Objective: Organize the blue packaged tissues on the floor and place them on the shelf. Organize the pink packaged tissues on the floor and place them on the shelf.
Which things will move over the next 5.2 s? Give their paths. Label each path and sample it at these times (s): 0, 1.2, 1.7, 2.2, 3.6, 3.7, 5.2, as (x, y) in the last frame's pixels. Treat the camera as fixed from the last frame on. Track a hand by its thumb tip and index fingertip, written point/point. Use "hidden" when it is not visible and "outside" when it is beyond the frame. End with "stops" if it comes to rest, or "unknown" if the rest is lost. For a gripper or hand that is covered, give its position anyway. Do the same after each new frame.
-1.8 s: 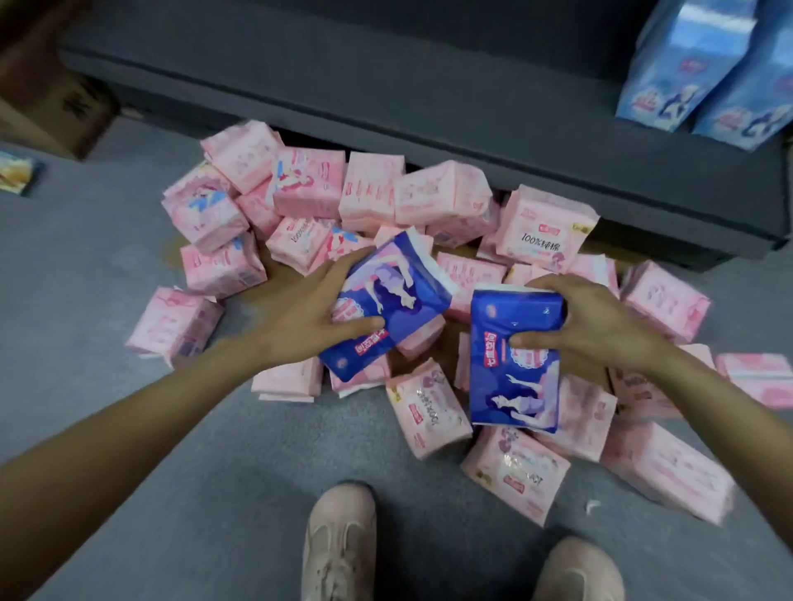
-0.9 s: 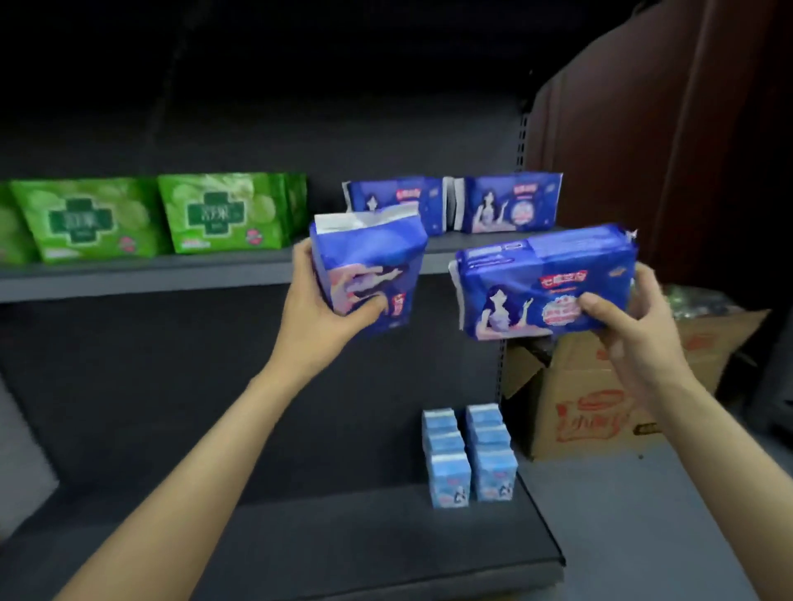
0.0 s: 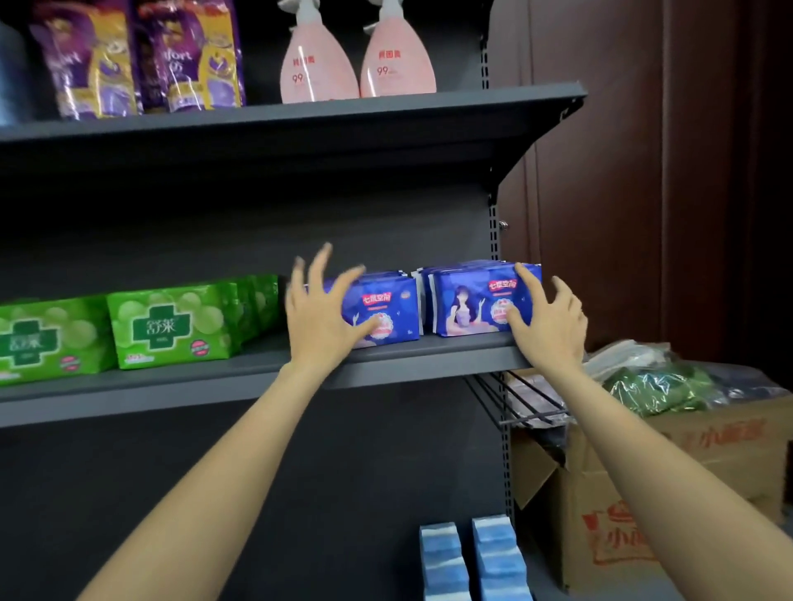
dark blue tissue pack: (365, 310) (332, 321) hidden hidden hidden hidden hidden
pale pink tissue pack: outside outside outside outside outside outside (317, 571)
pale pink tissue pack: outside outside outside outside outside outside (369, 569)
left hand: (379, 318)/(354, 263) (372, 432)/(374, 429) outside outside outside outside outside/(326, 553)
right hand: (510, 305)/(525, 263) (453, 444)/(447, 431) outside outside outside outside outside/(366, 573)

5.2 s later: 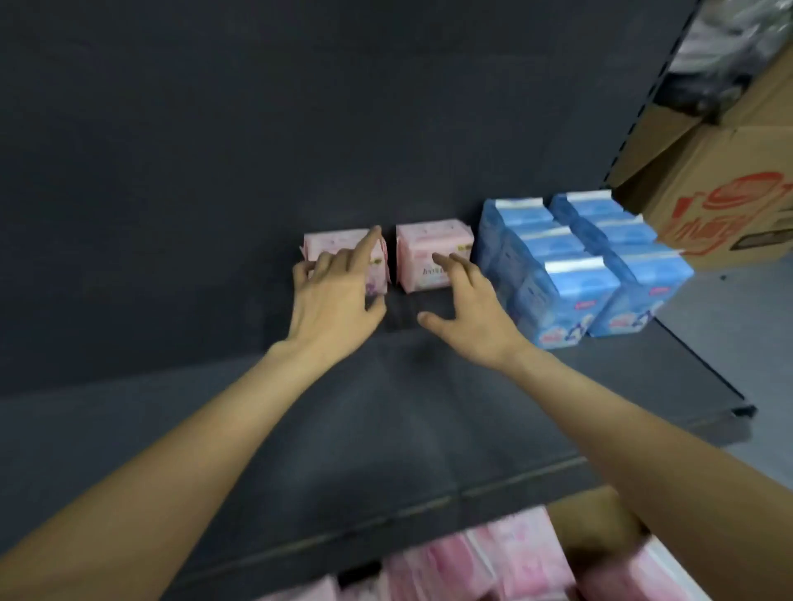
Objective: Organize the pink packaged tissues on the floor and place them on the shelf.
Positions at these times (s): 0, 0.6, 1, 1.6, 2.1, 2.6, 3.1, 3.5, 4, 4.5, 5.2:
pale pink tissue pack: outside outside outside outside outside outside outside (384, 537) (328, 314) (369, 322) (359, 301)
pale pink tissue pack: outside outside outside outside outside outside outside (611, 541) (462, 311) (457, 296) (445, 292)
left hand: (380, 291)/(370, 221) outside/(498, 541) outside outside outside outside outside/(439, 590) (403, 553)/(333, 414) (355, 333)/(371, 317) (380, 351)/(378, 284) (372, 332)/(366, 256)
right hand: (420, 314)/(437, 254) outside/(556, 581) outside outside outside outside outside/(645, 566) outside/(669, 483) (484, 346)/(489, 276) (478, 304)/(440, 282) (456, 311)/(436, 268)

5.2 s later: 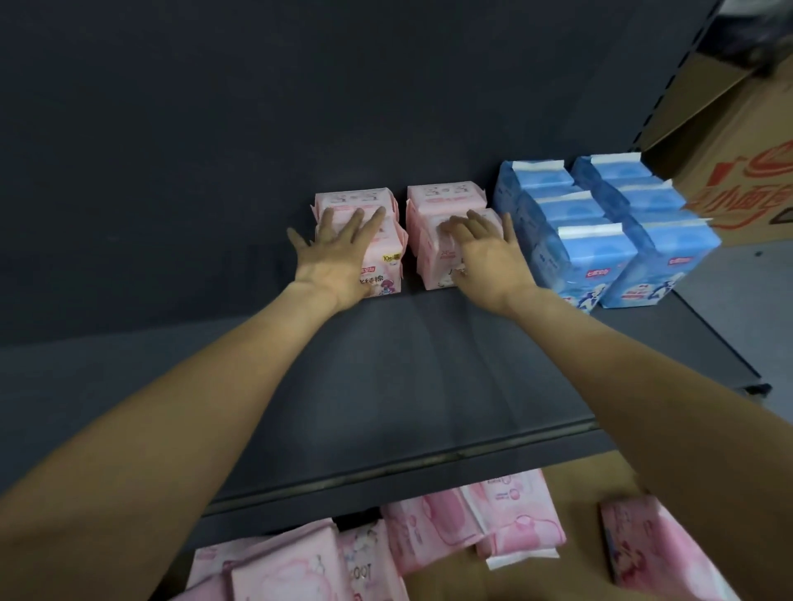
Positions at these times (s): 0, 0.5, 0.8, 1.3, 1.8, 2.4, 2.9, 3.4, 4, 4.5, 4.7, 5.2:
pale pink tissue pack: (287, 568) (287, 568) (287, 568) (301, 588) (351, 600) (392, 571) (392, 580) (347, 397) (387, 359) (365, 306) (376, 296) (379, 297)
pale pink tissue pack: (368, 564) (368, 564) (365, 569) (361, 577) outside outside outside (531, 368) (480, 337) (467, 264) (468, 287) (465, 288)
left hand: (377, 285)/(374, 208) (504, 529)/(518, 488) outside/(414, 563) outside/(264, 533) outside/(358, 563) outside/(361, 539) outside/(385, 600) (392, 431)/(359, 350) (373, 382)/(409, 304) (369, 331)/(365, 257) (381, 321)/(373, 249) (382, 307)/(381, 244)
right hand: (463, 267)/(445, 223) (584, 596)/(557, 566) outside outside/(351, 517) outside/(506, 580) outside outside/(626, 558) (527, 407)/(562, 316) (470, 356)/(485, 287) (481, 293)/(497, 230) (487, 317)/(515, 231) (501, 300)/(469, 254)

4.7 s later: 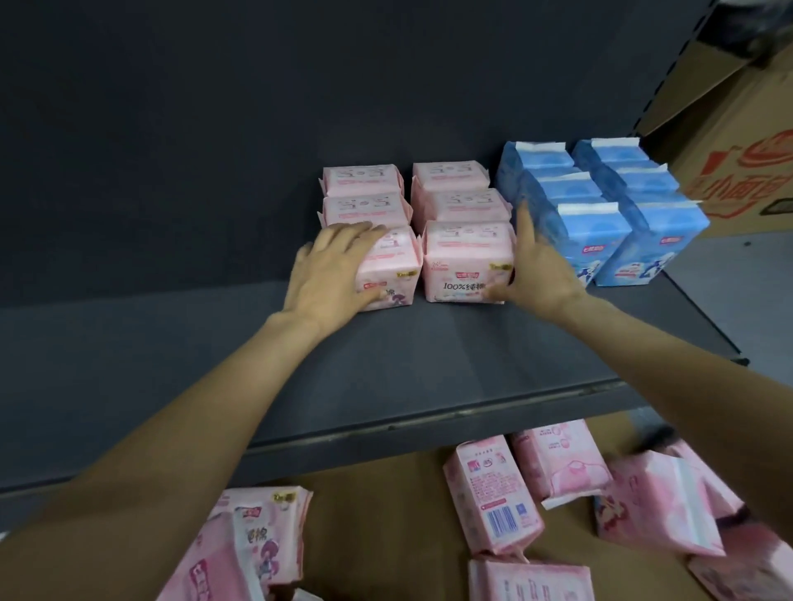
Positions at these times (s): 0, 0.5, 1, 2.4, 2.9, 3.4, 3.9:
pale pink tissue pack: (266, 529) (266, 529) (266, 529) (399, 593) (336, 560) (298, 515) (323, 511)
pink cartoon-print tissue pack: (213, 564) (213, 564) (213, 564) (302, 555) (271, 577) stops
left hand: (386, 290)/(380, 221) (387, 277)/(388, 216) (413, 330)/(419, 289) (287, 600)/(266, 503) outside outside outside/(37, 514)
right hand: (486, 289)/(515, 208) (499, 275)/(471, 230) (514, 405)/(489, 341) outside/(401, 526) outside/(354, 474) (308, 595)/(325, 449) outside/(348, 442)

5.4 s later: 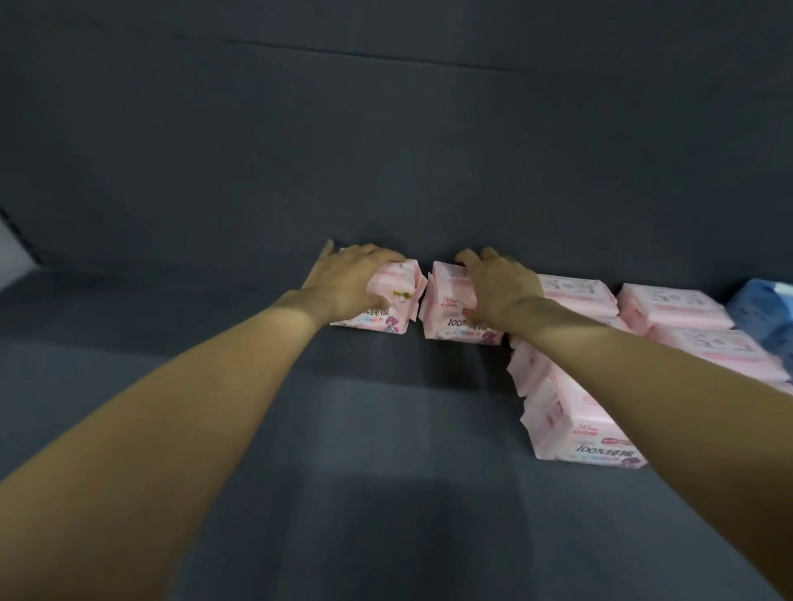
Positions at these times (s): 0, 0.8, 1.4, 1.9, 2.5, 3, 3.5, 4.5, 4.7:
pale pink tissue pack: outside outside outside outside outside outside (290, 493) (264, 563) (310, 459)
pale pink tissue pack: outside outside outside outside outside (397, 600) (465, 486) (463, 479) (459, 457)
left hand: (387, 300)/(399, 251) (414, 577)/(423, 519) unknown
right hand: (469, 313)/(461, 258) outside outside outside outside outside/(426, 474) (454, 518)/(462, 407) (441, 516)/(454, 404) (444, 497)/(464, 378)

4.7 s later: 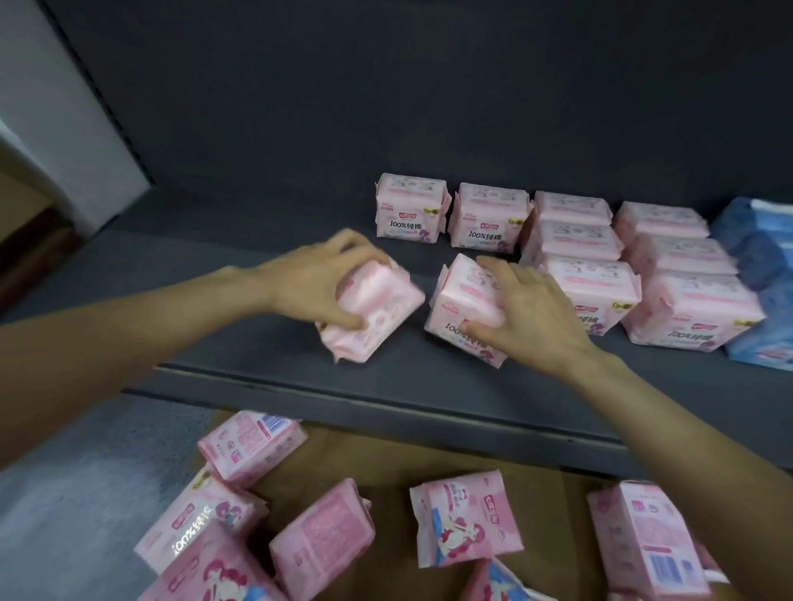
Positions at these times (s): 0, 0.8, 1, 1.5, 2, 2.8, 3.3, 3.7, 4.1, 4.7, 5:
pale pink tissue pack: (370, 310) (411, 231) (414, 234) (411, 231) (406, 238) stops
pale pink tissue pack: (471, 310) (485, 248) (486, 248) (488, 241) stops
pale pink tissue pack: (196, 520) (196, 520) (196, 520) (196, 520) (196, 520) (196, 520) (208, 521) (218, 541) (354, 446) (487, 283) (510, 278)
pink cartoon-print tissue pack: (213, 570) (213, 570) (213, 570) (213, 570) (213, 570) (331, 570) (335, 598) outside outside stops
left hand: (364, 323)/(390, 263) (419, 239)/(372, 214) (422, 242)/(388, 198) (421, 247)/(380, 207) (326, 538)/(327, 489) outside/(307, 517) (217, 572)/(168, 491) outside/(183, 494) (336, 491)/(337, 392) (475, 291)/(457, 255) (516, 297)/(512, 262)
right hand: (459, 322)/(477, 253) (483, 255)/(483, 212) (482, 251)/(485, 210) (467, 274)/(459, 237) (427, 583)/(408, 508) (364, 586)/(340, 508) outside/(255, 528) outside/(301, 527) (371, 478)/(375, 389) (522, 299)/(527, 259) (565, 356)/(557, 309)

